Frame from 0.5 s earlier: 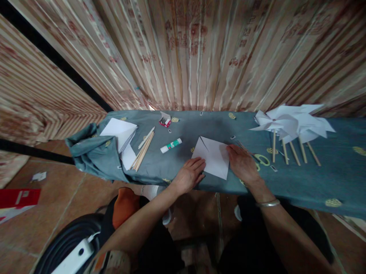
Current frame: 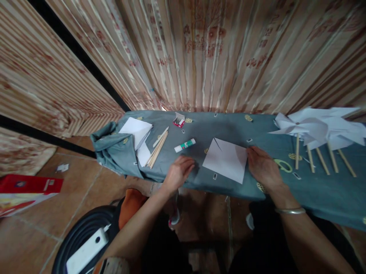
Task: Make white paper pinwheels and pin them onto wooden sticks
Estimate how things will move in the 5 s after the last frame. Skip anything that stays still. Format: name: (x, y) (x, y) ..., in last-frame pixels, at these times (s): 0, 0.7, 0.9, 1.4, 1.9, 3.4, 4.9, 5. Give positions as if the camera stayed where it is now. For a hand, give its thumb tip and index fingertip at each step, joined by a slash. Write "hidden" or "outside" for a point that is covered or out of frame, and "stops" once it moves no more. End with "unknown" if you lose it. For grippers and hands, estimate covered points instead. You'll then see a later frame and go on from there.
green and white glue stick: (186, 145) (212, 154) (215, 157) (234, 154) (257, 145) (233, 146) (233, 151) (234, 151)
white glue stick cap: (178, 149) (200, 159) (204, 162) (198, 157) (193, 152) stops
left hand: (193, 166)/(196, 163) (208, 160)/(209, 154) (215, 164)/(215, 156) (197, 154)/(201, 148) (227, 173)/(230, 160) (232, 183)/(234, 166) stops
right hand: (249, 155)/(243, 148) (215, 159)/(215, 152) (218, 157)/(216, 154) (240, 148)/(230, 153) (249, 146)/(250, 146) (226, 149)/(232, 152) (226, 156)/(230, 155) (227, 156)/(231, 155)

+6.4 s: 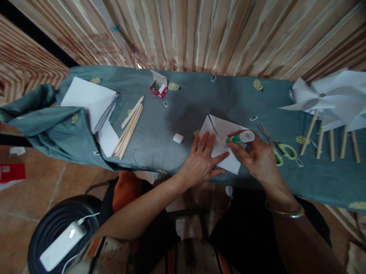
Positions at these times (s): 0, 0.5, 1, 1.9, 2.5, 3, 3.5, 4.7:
green and white glue stick: (241, 139) (240, 135) (235, 133) (231, 140) (271, 131) (259, 131) (233, 138) (213, 151)
white glue stick cap: (178, 138) (178, 138) (178, 138) (178, 138) (178, 138) (176, 138) (174, 138) (195, 152)
left hand: (225, 174)/(229, 153) (225, 174)/(229, 153) (225, 174)/(229, 153) (225, 174)/(229, 152) (222, 171)/(230, 150) (192, 145)/(195, 126) (172, 141)/(181, 133) (199, 156)/(200, 147)
right hand: (229, 143)/(231, 137) (228, 139)/(230, 135) (224, 138)/(227, 135) (222, 144)/(225, 140) (269, 130)/(270, 127) (265, 130)/(257, 133) (239, 139)/(233, 134) (216, 156)/(212, 148)

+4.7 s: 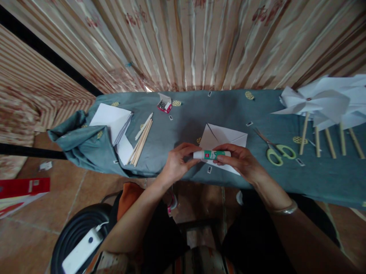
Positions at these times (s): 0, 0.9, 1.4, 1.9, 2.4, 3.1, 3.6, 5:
green and white glue stick: (214, 155) (181, 135) stops
white glue stick cap: (197, 155) (179, 146) (171, 142) stops
left hand: (201, 159)/(202, 151) (194, 155)/(188, 136) (219, 172)/(219, 166) (218, 168)/(220, 163) stops
right hand: (216, 158)/(213, 152) (238, 158)/(231, 154) (237, 163)/(228, 158) (229, 161)/(227, 161) (226, 159)/(226, 161) (227, 160)/(225, 162) (227, 160)/(225, 162) (243, 143)/(238, 130)

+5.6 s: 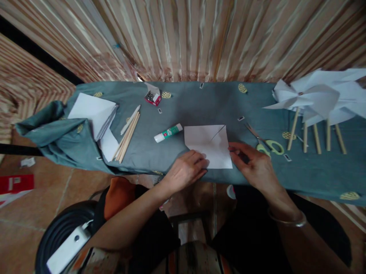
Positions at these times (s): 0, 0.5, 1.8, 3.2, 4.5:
white paper square with diagonal cuts: (208, 146) (210, 147) (209, 148) (210, 148) (217, 149)
right hand: (232, 153)/(227, 146) (227, 164)/(223, 161) (216, 156)/(215, 160) (218, 163)/(204, 152) (244, 154)/(235, 147)

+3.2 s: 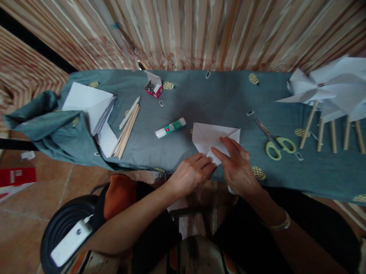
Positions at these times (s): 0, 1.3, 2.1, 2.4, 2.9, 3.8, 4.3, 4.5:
white paper square with diagonal cuts: (215, 144) (222, 145) (221, 146) (223, 149) (224, 152) (223, 151) (220, 150) (219, 150)
left hand: (212, 171)/(213, 168) (214, 170)/(217, 165) (208, 169)/(212, 166) (208, 172)/(211, 168) (210, 174)/(210, 171) (210, 174)/(210, 172) (210, 174)/(221, 163) (211, 175)/(219, 168)
right hand: (223, 160)/(209, 149) (253, 151)/(243, 143) (249, 159)/(237, 153) (239, 168)/(230, 166) (235, 170)/(224, 166) (229, 159)/(226, 160) (223, 154)/(221, 154) (223, 152)/(221, 153)

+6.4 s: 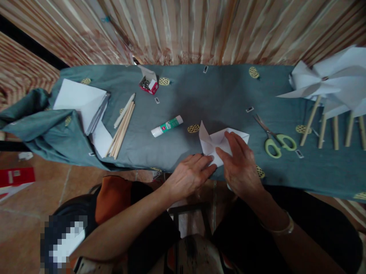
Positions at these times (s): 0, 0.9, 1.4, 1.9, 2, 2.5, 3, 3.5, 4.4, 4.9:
white paper square with diagonal cuts: (218, 147) (218, 145) (219, 146) (225, 151) (227, 152) (228, 153) (227, 152) stops
left hand: (211, 173)/(215, 167) (204, 162)/(208, 157) (217, 177)/(219, 170) (210, 174)/(212, 171) (211, 174)/(212, 172) (215, 179)/(218, 174) (220, 183)/(225, 176) stops
right hand: (224, 158)/(212, 152) (248, 145)/(241, 132) (245, 154)/(243, 146) (252, 169)/(243, 160) (250, 172)/(241, 166) (238, 163)/(234, 165) (232, 160)/(230, 162) (232, 161)/(229, 162) (231, 161)/(224, 157) (231, 161)/(218, 156)

